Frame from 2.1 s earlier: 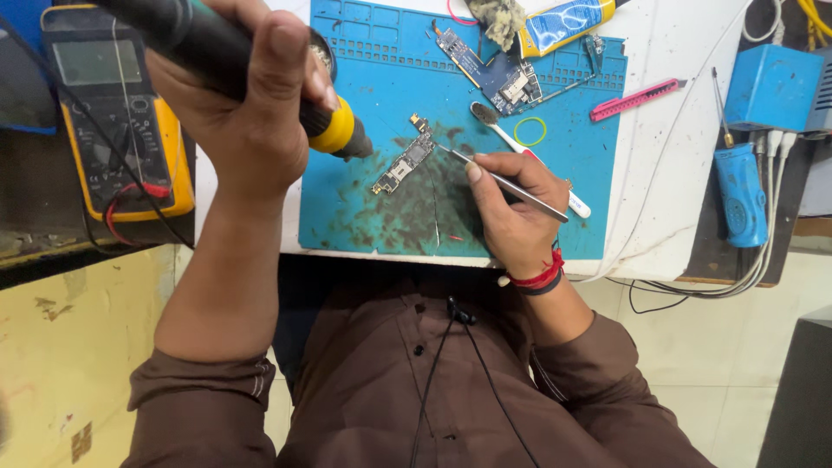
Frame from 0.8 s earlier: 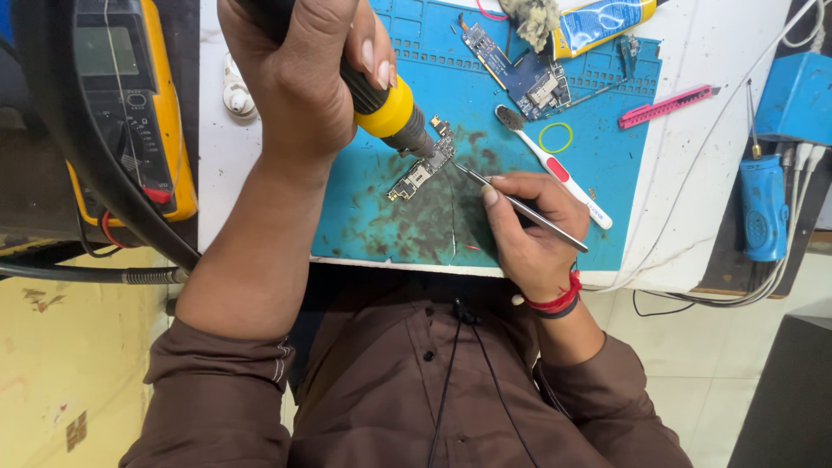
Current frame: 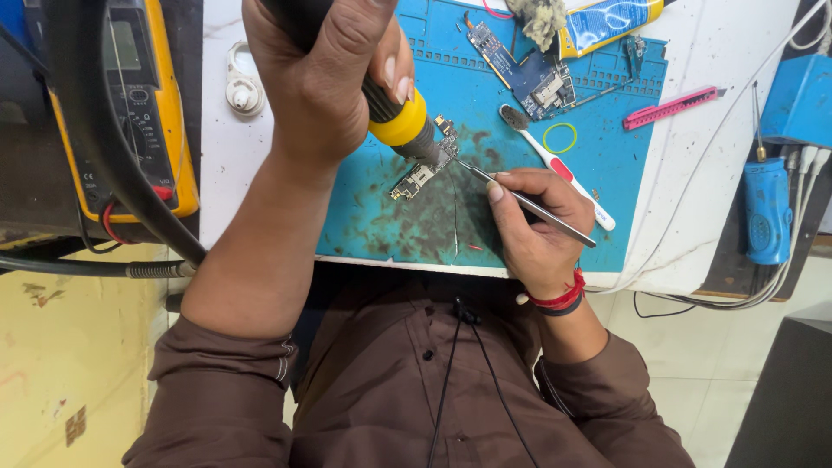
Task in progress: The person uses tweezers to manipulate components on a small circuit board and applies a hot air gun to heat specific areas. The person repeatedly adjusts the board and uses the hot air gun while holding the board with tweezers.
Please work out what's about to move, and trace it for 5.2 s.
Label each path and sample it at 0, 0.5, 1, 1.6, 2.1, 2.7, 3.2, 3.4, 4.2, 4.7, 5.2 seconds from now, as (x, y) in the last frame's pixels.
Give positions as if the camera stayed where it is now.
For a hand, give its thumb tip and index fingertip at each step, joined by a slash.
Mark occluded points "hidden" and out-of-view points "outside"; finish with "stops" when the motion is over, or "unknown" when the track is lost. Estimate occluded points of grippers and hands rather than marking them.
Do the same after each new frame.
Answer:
black and yellow hot air gun: (378, 97) (375, 89) (386, 92) (382, 92) (375, 91) (376, 101) (345, 89) (313, 72) (298, 63) stops
metal tweezers: (529, 205) (527, 204) (531, 204) (523, 200) (523, 196) (522, 198) (510, 200) (502, 197) (499, 198) (503, 201) (504, 205)
left hand: outside/(382, 43) outside/(375, 31) outside/(394, 18) outside/(390, 16) outside/(375, 28) outside/(388, 22) outside/(321, 35) outside/(274, 31) outside/(242, 14) stops
right hand: (497, 188)/(502, 179) (496, 188)/(502, 179) (499, 187)/(504, 177) (493, 181)/(499, 173) (488, 181)/(495, 170) (489, 179)/(496, 171) (476, 183)/(484, 172) (468, 186)/(475, 175) stops

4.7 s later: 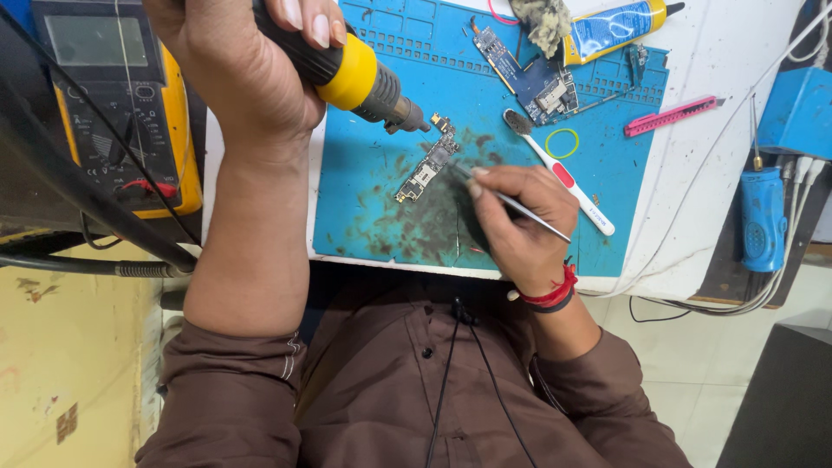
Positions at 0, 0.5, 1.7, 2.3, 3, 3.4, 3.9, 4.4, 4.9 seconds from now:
black and yellow hot air gun: (317, 57) (317, 58) (352, 75) (361, 80) (357, 79) (353, 74) (355, 75) (357, 79) (359, 80)
left hand: outside/(264, 9) outside/(264, 9) outside/(320, 19) outside/(339, 33) outside/(331, 30) outside/(324, 26) outside/(329, 28) stops

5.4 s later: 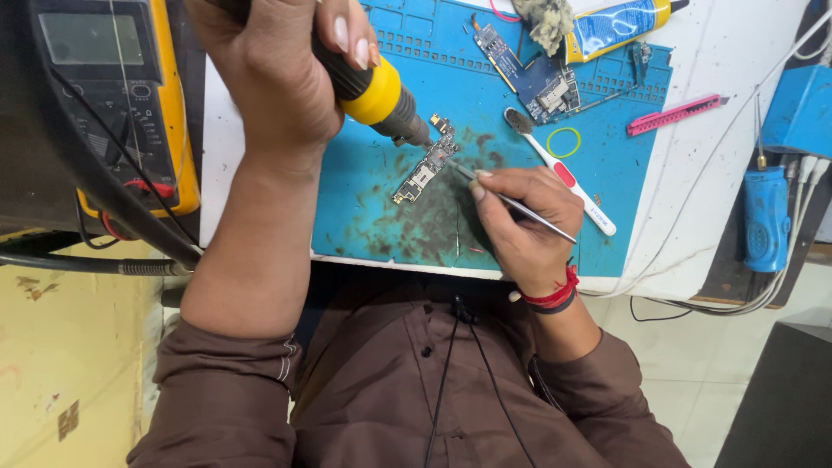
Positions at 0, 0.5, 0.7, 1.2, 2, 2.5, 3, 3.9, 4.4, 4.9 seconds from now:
black and yellow hot air gun: (347, 75) (328, 70) (321, 68) (318, 67) (316, 68) (317, 63) (316, 64) (318, 66) (319, 65) (307, 65)
metal tweezers: (515, 204) (506, 206) (503, 205) (502, 202) (508, 201) (539, 192) (530, 209) (538, 216) (536, 214) (507, 216)
left hand: outside/(315, 27) outside/(288, 28) outside/(276, 19) outside/(274, 18) outside/(269, 13) outside/(271, 20) outside/(272, 9) outside/(276, 14) outside/(275, 16) outside/(260, 17)
right hand: (481, 189)/(484, 177) (471, 194)/(475, 181) (470, 195)/(473, 180) (469, 190)/(474, 175) (473, 192)/(478, 177) (508, 179)/(514, 165) (500, 198)/(510, 180) (509, 199)/(517, 188) (507, 197)/(515, 187) (473, 199)/(477, 189)

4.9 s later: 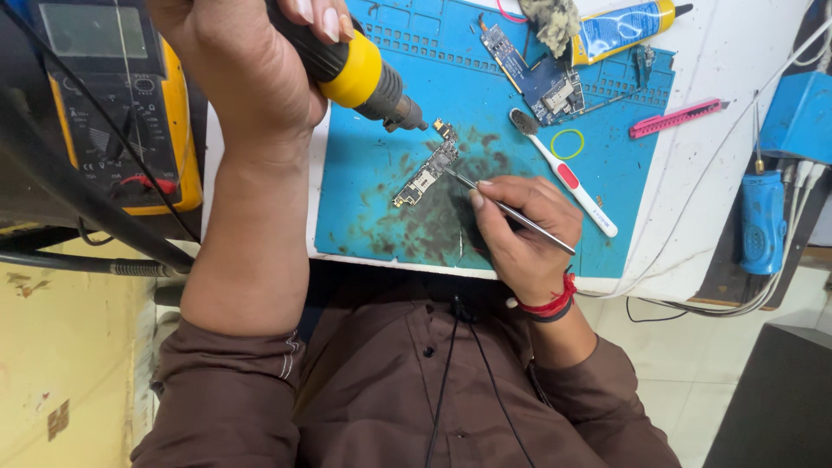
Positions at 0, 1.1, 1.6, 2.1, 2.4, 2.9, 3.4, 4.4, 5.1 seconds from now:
black and yellow hot air gun: (322, 56) (376, 89) (333, 67) (334, 70) (335, 69) (336, 71) (337, 72) (339, 71) (344, 73)
left hand: outside/(277, 4) outside/(360, 45) outside/(290, 27) outside/(293, 27) outside/(291, 26) outside/(293, 28) outside/(299, 33) outside/(307, 33) outside/(312, 26)

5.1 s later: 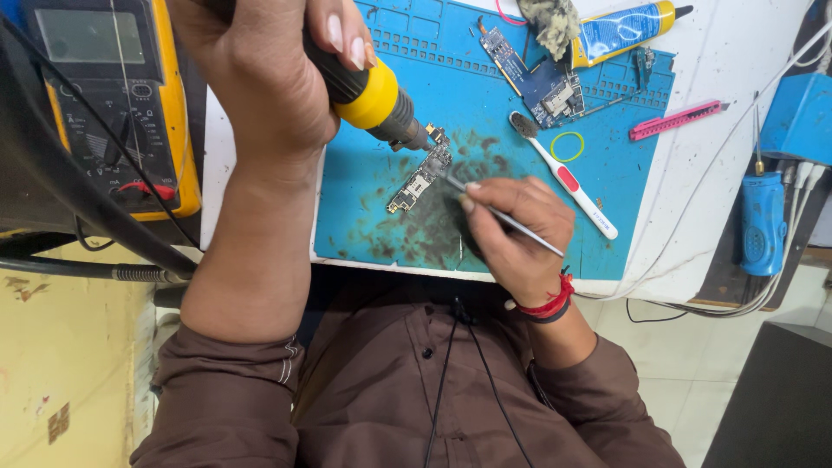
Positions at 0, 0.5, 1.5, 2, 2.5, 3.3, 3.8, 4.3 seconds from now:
black and yellow hot air gun: (342, 78) (354, 83) outside outside outside outside outside hidden
metal tweezers: (502, 216) (508, 215) (522, 213) (523, 218) (532, 216) (546, 210) (431, 102) (493, 103)
small narrow black circuit board: (420, 179) (420, 179) (420, 179) (420, 179) (420, 179) (449, 194) (412, 198) (412, 198)
left hand: outside/(308, 31) outside/(327, 30) outside outside (402, 247)/(370, 204) (424, 190)/(417, 145) (355, 128)/(316, 79) (362, 131)/(316, 78)
right hand: (471, 199)/(477, 186) (474, 201)/(479, 192) (491, 197)/(498, 188) (492, 203)/(497, 193) (503, 199)/(509, 190) (517, 190)/(525, 181) (383, 81)/(388, 68) (438, 76)/(444, 63)

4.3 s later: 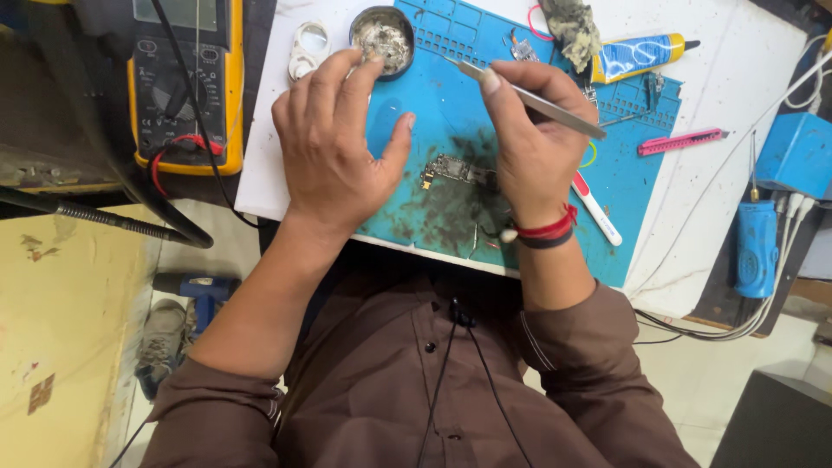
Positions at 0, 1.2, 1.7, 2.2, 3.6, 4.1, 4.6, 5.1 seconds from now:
metal tweezers: (526, 99) (466, 83) (562, 212) (522, 223) (496, 233) (495, 235) stops
small narrow black circuit board: (458, 170) (458, 170) (478, 173) (480, 164) (468, 165) stops
left hand: (404, 117)/(372, 62) (408, 119)/(382, 72) (442, 192)/(457, 135) (448, 210)/(440, 178) (441, 211)/(428, 210) stops
right hand: (481, 70)/(487, 60) (426, 67)/(434, 55) (524, 182)/(532, 179) (490, 202)/(500, 195) (473, 216)/(482, 209) (471, 214)/(481, 206) (470, 218)/(479, 210) (472, 219)/(482, 213)

